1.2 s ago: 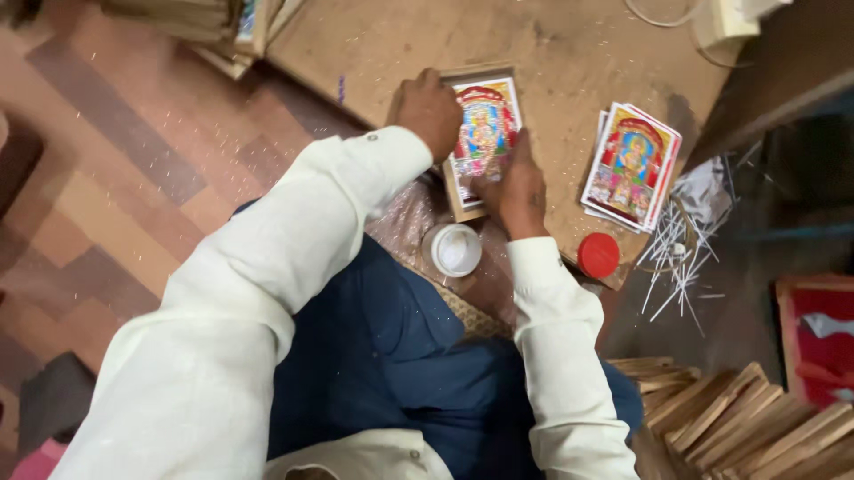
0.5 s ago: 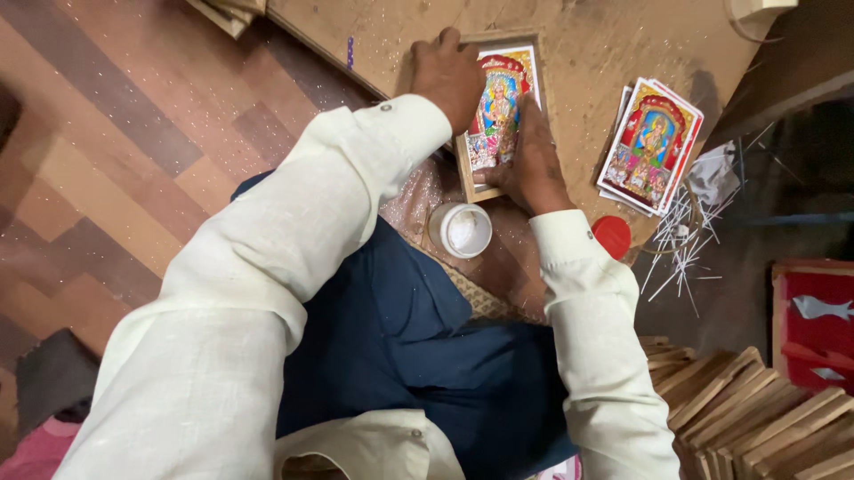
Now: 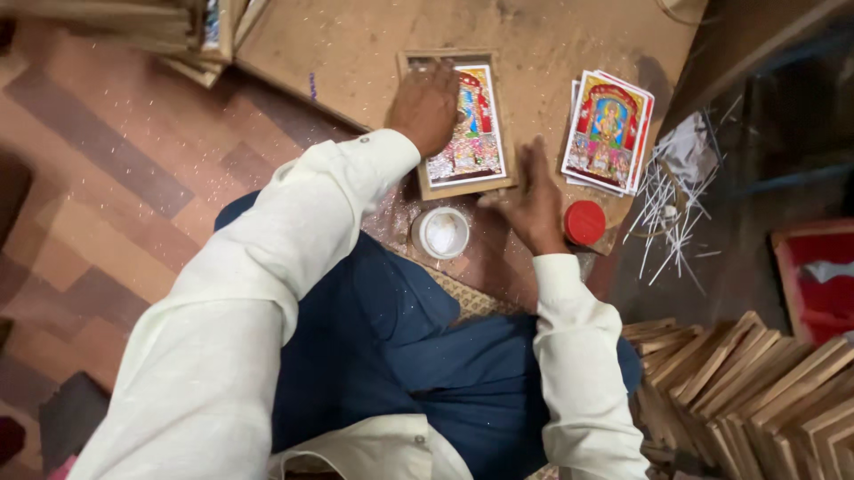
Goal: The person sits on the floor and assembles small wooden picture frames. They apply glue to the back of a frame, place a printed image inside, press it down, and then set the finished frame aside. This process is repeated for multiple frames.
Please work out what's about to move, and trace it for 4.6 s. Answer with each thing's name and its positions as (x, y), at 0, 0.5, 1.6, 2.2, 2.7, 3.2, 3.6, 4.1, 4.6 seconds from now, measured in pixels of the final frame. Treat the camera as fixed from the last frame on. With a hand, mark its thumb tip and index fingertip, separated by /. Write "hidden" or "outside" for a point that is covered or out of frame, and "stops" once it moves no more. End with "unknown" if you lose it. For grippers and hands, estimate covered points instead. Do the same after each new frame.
wooden frame with deity picture: (458, 124) (444, 120) (442, 120) (443, 116) (443, 114) (497, 11) outside outside hidden
left hand: (461, 119)/(454, 72) (491, 147)/(481, 92) (471, 135)/(468, 80) (487, 121)/(440, 69) (465, 190)/(451, 157) (464, 96)/(474, 85) outside unknown
right hand: (484, 194)/(536, 140) (468, 200)/(522, 140) (476, 179)/(498, 143) (481, 183)/(500, 147) (486, 176)/(498, 147) (568, 140)/(632, 112) (531, 152)/(572, 117) (508, 161)/(542, 123) (613, 143)/(663, 121)

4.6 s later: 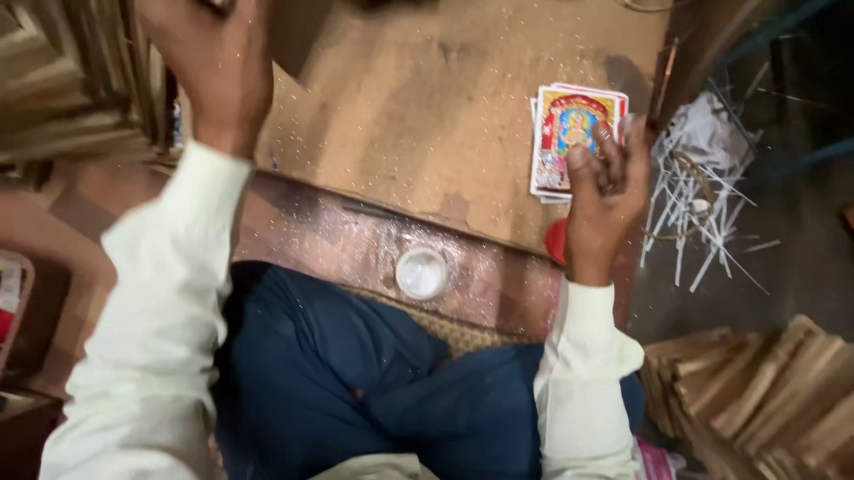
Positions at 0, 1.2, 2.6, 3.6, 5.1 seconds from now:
grey cardboard backing sheet: (296, 29) (423, 153) (415, 151) (420, 159) (437, 174)
deity print with white back: (576, 139) (576, 139) (570, 143) (427, 157) (440, 168)
left hand: (239, 7)/(227, 7) (469, 233)/(478, 184) (420, 224)/(422, 192) (395, 187)/(400, 156) (421, 140)/(420, 134)
right hand: (570, 159)/(622, 124) (528, 187)/(572, 150) (556, 185)/(575, 153) (480, 193)/(520, 160) (449, 297)/(459, 267)

